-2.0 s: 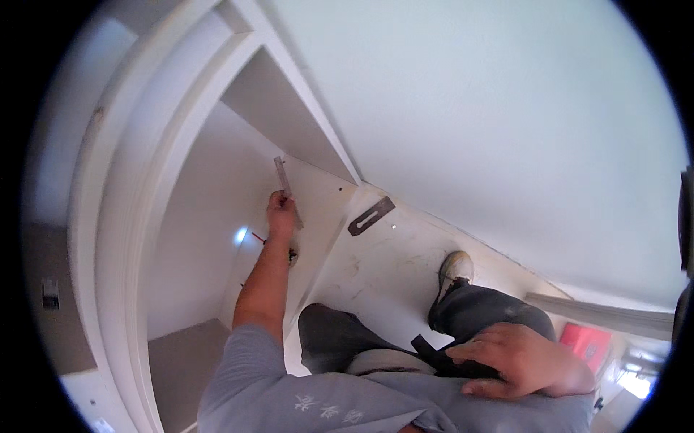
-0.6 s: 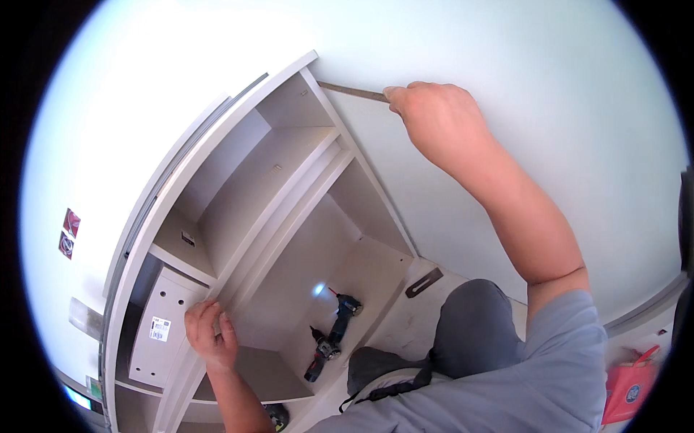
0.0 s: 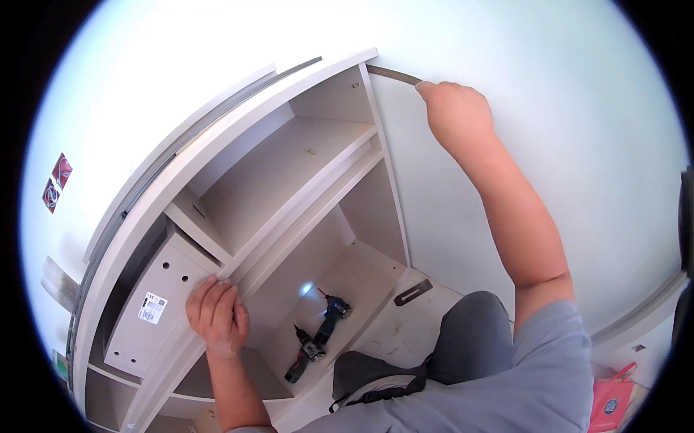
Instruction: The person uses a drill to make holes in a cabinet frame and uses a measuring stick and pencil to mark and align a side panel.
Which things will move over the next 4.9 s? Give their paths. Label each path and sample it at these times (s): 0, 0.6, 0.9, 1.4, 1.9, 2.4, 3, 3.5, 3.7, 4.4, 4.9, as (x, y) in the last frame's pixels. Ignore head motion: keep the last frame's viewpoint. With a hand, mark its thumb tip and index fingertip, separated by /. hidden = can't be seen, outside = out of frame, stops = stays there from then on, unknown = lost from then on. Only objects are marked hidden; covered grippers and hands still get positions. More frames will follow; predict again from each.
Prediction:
long steel ruler: (399, 77) (403, 82) (401, 82) (429, 117) (460, 291) (452, 320) (466, 337) (466, 318) (454, 309) (427, 313) (426, 310)
dark slotted metal plane blade: (413, 292) (413, 292) (413, 292) (413, 292) (413, 292) (413, 292) (411, 293) (414, 298) (405, 312) (397, 305) (404, 309)
left hand: (232, 299)/(233, 291) (235, 301)/(234, 293) (237, 302)/(236, 292) (245, 307)/(244, 299) (360, 385)/(354, 371) (369, 352)/(366, 346) (403, 316)/(397, 300) (408, 318)/(403, 314) (407, 326)/(408, 328) (402, 313)/(408, 314) (414, 315)/(418, 317)
right hand: (437, 98)/(431, 90) (450, 97)/(449, 102) (444, 101)/(443, 105) (475, 144)/(472, 133) (485, 289)/(485, 289) (475, 323)/(473, 322) (491, 348)/(490, 350) (491, 329)/(490, 333) (476, 317)/(475, 321) (443, 329)/(443, 332) (444, 322)/(443, 326)

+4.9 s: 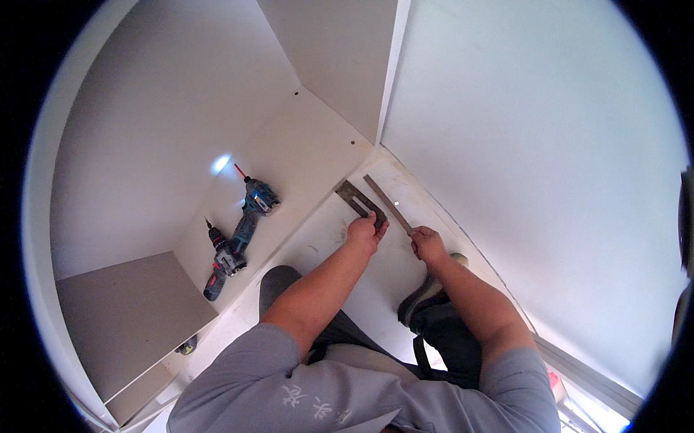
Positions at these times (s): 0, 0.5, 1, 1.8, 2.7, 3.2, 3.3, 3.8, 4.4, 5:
dark slotted metal plane blade: (361, 204) (361, 205) (362, 194) (368, 194) (368, 199) (370, 198) (369, 199) (371, 196) (369, 209) (532, 268)
left hand: (372, 211)/(377, 214) (374, 214)/(375, 216) (366, 202)/(373, 205) (379, 203)/(383, 205) (379, 213)/(370, 225) (378, 212)/(364, 223) (378, 213)/(364, 222) (344, 267)/(339, 261) (312, 297)/(307, 287) (263, 309)/(260, 303)
right hand: (411, 232)/(409, 235) (407, 222)/(405, 225) (399, 222)/(398, 222) (397, 224)/(396, 226) (402, 230)/(404, 231) (398, 241)/(395, 227) (393, 245)/(389, 227) (382, 248)/(384, 225) (377, 215)/(379, 200) (534, 27)/outside

